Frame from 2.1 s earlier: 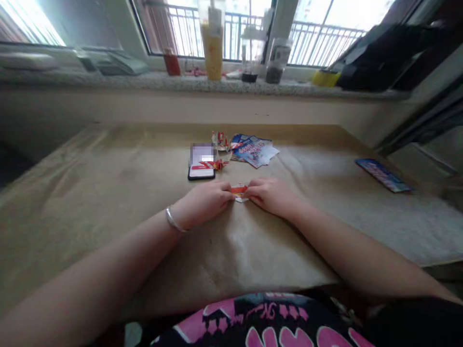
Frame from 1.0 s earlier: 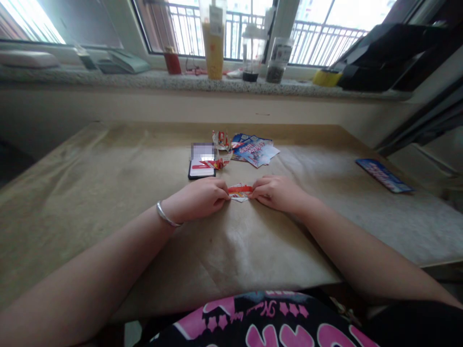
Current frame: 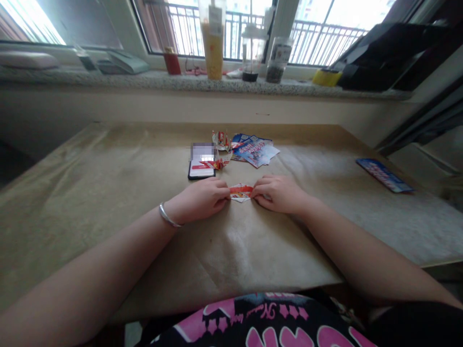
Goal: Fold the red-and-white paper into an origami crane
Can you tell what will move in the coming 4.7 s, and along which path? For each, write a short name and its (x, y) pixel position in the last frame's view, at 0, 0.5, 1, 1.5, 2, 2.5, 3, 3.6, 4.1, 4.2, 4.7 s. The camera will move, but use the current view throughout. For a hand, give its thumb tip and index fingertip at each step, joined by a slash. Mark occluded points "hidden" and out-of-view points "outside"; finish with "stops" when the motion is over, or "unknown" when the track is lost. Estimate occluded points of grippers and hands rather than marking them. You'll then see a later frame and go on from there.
left hand: (227, 200)/(231, 200) (234, 201)/(237, 200) (232, 198)/(235, 198) (233, 197)/(242, 194) (236, 200)/(242, 193) (232, 198)/(242, 192) (238, 197)/(233, 196) (238, 197)/(232, 198) (234, 199)/(239, 197) stops
right hand: (258, 197)/(252, 198) (251, 199)/(246, 200) (254, 192)/(247, 192) (257, 191)/(242, 193) (246, 200)/(245, 196) (245, 200)/(242, 198) (243, 200)/(242, 198) (243, 196)/(242, 198) (244, 192)/(244, 193) (244, 192)/(244, 193) (248, 195)/(244, 196)

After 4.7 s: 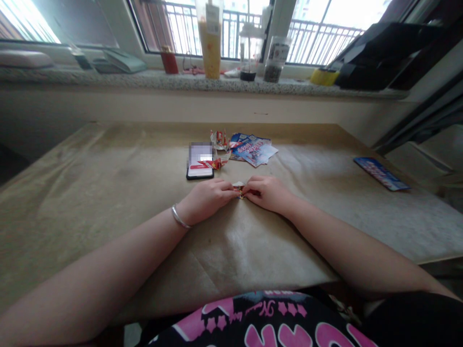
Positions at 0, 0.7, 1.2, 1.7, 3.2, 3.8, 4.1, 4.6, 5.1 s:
left hand: (234, 197)/(240, 195) (234, 197)/(239, 195) (234, 197)/(237, 196) (233, 195)/(238, 195) (223, 197)/(231, 200) (223, 196)/(232, 198) (226, 194)/(232, 192) (232, 198)/(235, 180) (231, 196)/(238, 173)
right hand: (246, 195)/(243, 196) (246, 193)/(243, 195) (246, 194)/(244, 196) (247, 195)/(244, 197) (256, 195)/(252, 198) (249, 197)/(252, 196) (249, 190)/(246, 183) (247, 194)/(243, 186) (245, 187)/(243, 186)

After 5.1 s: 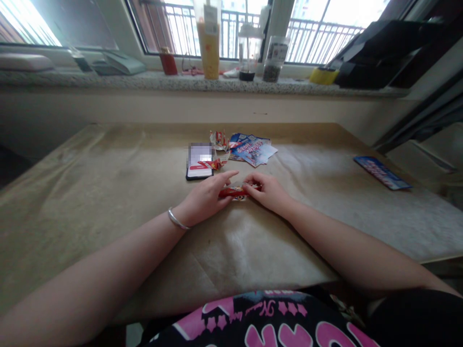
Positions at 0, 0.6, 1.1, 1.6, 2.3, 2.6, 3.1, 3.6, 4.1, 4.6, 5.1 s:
left hand: (230, 196)/(237, 173) (228, 193)/(239, 183) (234, 204)/(237, 199) (232, 196)/(236, 197) (232, 197)/(235, 196) (233, 196)/(234, 197) (233, 198)/(231, 198) (233, 198)/(230, 199) (228, 196)/(234, 193) (232, 196)/(232, 196) (232, 196)/(231, 196)
right hand: (244, 187)/(243, 187) (246, 194)/(244, 194) (243, 197)/(240, 196) (242, 199)/(240, 199) (241, 198)/(240, 194) (242, 198)/(240, 198) (240, 200)/(238, 196) (239, 197)/(238, 198) stops

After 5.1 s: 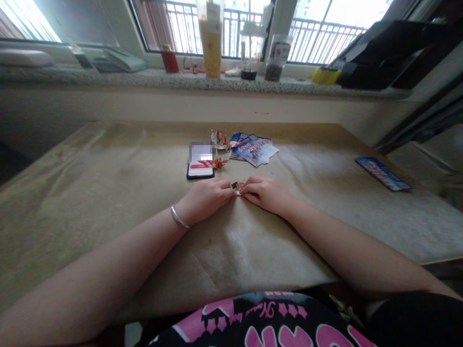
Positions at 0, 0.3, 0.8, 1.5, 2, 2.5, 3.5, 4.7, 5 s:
left hand: (233, 196)/(232, 195) (233, 196)/(233, 195) (233, 197)/(235, 196) (233, 198)/(235, 197) (231, 198)/(233, 198) (232, 200)/(229, 202) (231, 200)/(239, 196) (224, 201)/(229, 202) (226, 199)/(229, 201)
right hand: (243, 195)/(241, 196) (243, 194)/(241, 196) (243, 194)/(242, 196) (246, 195)/(241, 195) (246, 195)/(243, 197) (247, 196)/(244, 197) (249, 197)/(244, 197) (255, 197)/(252, 200) (254, 196)/(252, 199)

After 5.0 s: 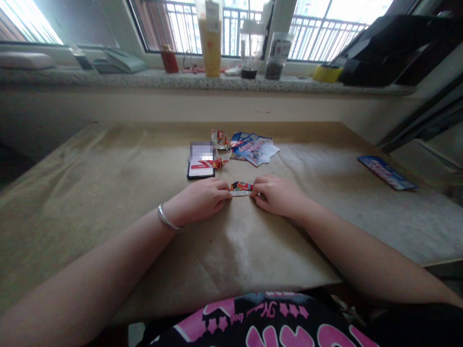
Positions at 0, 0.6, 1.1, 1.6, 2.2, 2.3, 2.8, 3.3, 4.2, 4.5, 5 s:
left hand: (226, 199)/(230, 201) (235, 206)/(241, 195) (233, 204)/(241, 191) (237, 202)/(242, 189) (233, 201)/(238, 198) (230, 197)/(237, 196) (236, 197)/(231, 198) (236, 197)/(230, 197) (234, 198)/(237, 196) stops
right hand: (255, 196)/(253, 199) (252, 193)/(243, 187) (257, 193)/(248, 196) (249, 197)/(244, 196) (246, 200)/(244, 197) (246, 200)/(244, 197) (244, 198)/(243, 197) (241, 199)/(242, 197) (244, 193)/(244, 195) (245, 194)/(246, 193) (247, 195)/(246, 197)

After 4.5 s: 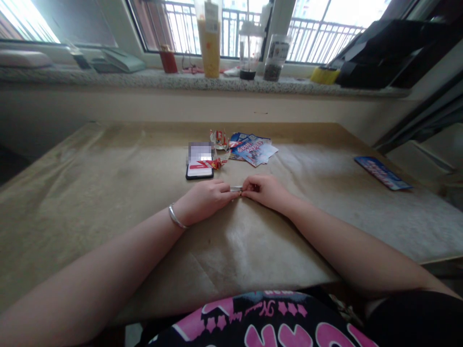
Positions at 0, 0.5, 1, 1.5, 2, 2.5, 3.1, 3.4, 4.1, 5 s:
left hand: (231, 198)/(238, 195) (234, 198)/(237, 196) (232, 196)/(237, 194) (232, 197)/(237, 195) (233, 197)/(236, 196) (233, 197)/(235, 196) (229, 197)/(234, 196) (231, 199)/(233, 198) (227, 200)/(228, 200) (225, 199)/(226, 200)

